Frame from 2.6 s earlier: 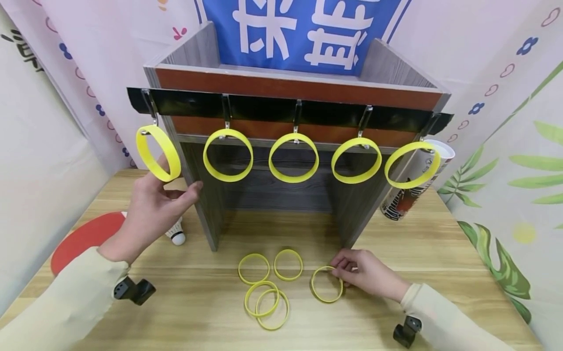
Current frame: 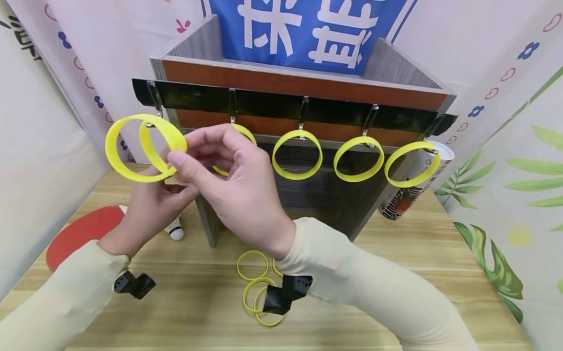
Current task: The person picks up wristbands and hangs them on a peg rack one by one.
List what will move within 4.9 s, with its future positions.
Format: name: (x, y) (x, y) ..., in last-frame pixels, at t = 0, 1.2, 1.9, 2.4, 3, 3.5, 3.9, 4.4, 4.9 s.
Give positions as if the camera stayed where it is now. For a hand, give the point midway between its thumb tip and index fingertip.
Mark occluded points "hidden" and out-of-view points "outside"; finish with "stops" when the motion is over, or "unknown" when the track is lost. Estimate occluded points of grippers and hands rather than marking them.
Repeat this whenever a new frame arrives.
yellow silicone wristband: (143, 148) (158, 148) stops
yellow silicone wristband: (259, 295) (259, 295) (259, 295) (259, 295) (259, 295) (259, 295) (261, 292) (265, 287) (259, 274)
right hand: (170, 152) (176, 166) (184, 176) (212, 222) (255, 270) (263, 285) (264, 281) (262, 272) (261, 262)

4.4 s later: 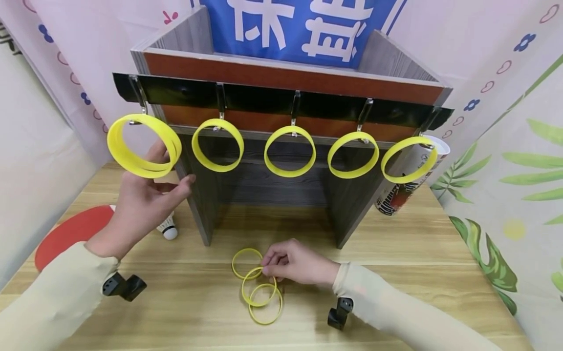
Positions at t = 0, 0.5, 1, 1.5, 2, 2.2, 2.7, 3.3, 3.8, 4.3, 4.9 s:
yellow silicone wristband: (259, 287) (253, 274) (243, 250) (237, 203) (222, 159) (224, 152) stops
right hand: (257, 271) (256, 260) (254, 236) (256, 194) (247, 161) (245, 159) (240, 157) (235, 170) (239, 183) (241, 246) (257, 281)

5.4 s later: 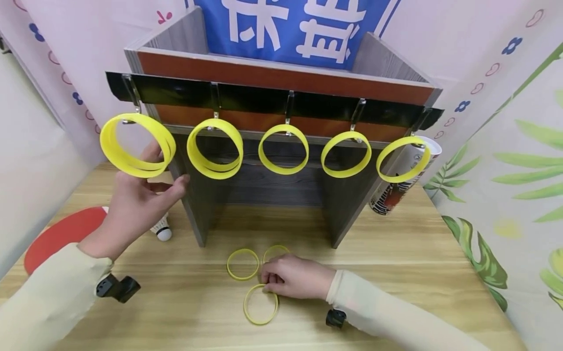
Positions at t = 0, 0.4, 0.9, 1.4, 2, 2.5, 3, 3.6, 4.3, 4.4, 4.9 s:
yellow silicone wristband: (260, 304) (261, 307) (258, 309) (259, 306) (260, 278) (276, 216) (288, 166) (289, 151) (280, 156) (279, 155) (284, 153)
right hand: (258, 287) (260, 286) (256, 290) (262, 289) (270, 262) (292, 211) (305, 172) (305, 160) (290, 171) (288, 172) (283, 180)

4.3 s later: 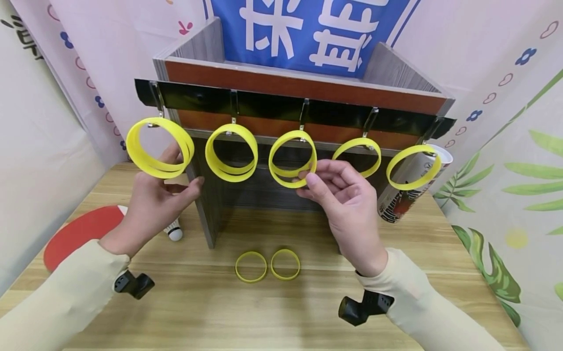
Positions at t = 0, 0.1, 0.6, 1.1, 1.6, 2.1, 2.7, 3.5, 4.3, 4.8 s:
yellow silicone wristband: (285, 264) (285, 264) (285, 264) (285, 264) (285, 264) (287, 264) (285, 268) (289, 264) (310, 244) (346, 197)
right hand: (302, 175) (300, 176) (295, 184) (276, 231) (286, 253) (287, 260) (285, 259) (292, 253) (320, 236) (361, 195)

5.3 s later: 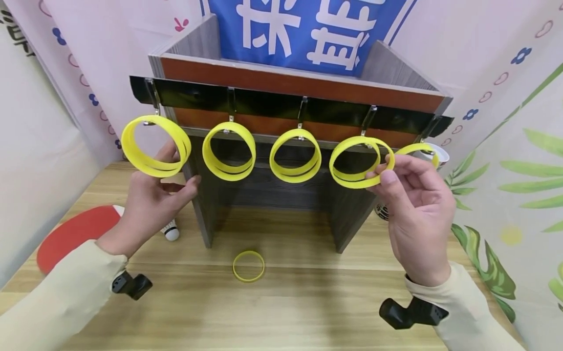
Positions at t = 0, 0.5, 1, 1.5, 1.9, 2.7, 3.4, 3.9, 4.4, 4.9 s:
yellow silicone wristband: (248, 266) (248, 266) (248, 266) (248, 266) (248, 266) (248, 266) (254, 269) (254, 267) (256, 262) (275, 261)
right hand: (376, 169) (369, 169) (359, 175) (348, 196) (292, 235) (254, 260) (256, 259) (255, 254) (259, 250) (280, 246)

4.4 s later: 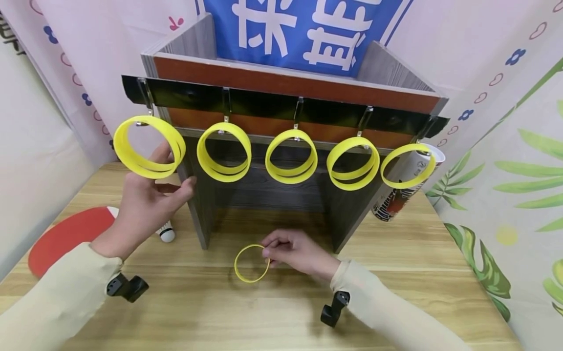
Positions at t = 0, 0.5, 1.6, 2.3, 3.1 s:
yellow silicone wristband: (252, 263) (271, 264) (400, 194) (409, 168) hidden
right hand: (256, 251) (276, 247) (413, 188) (421, 173) unknown

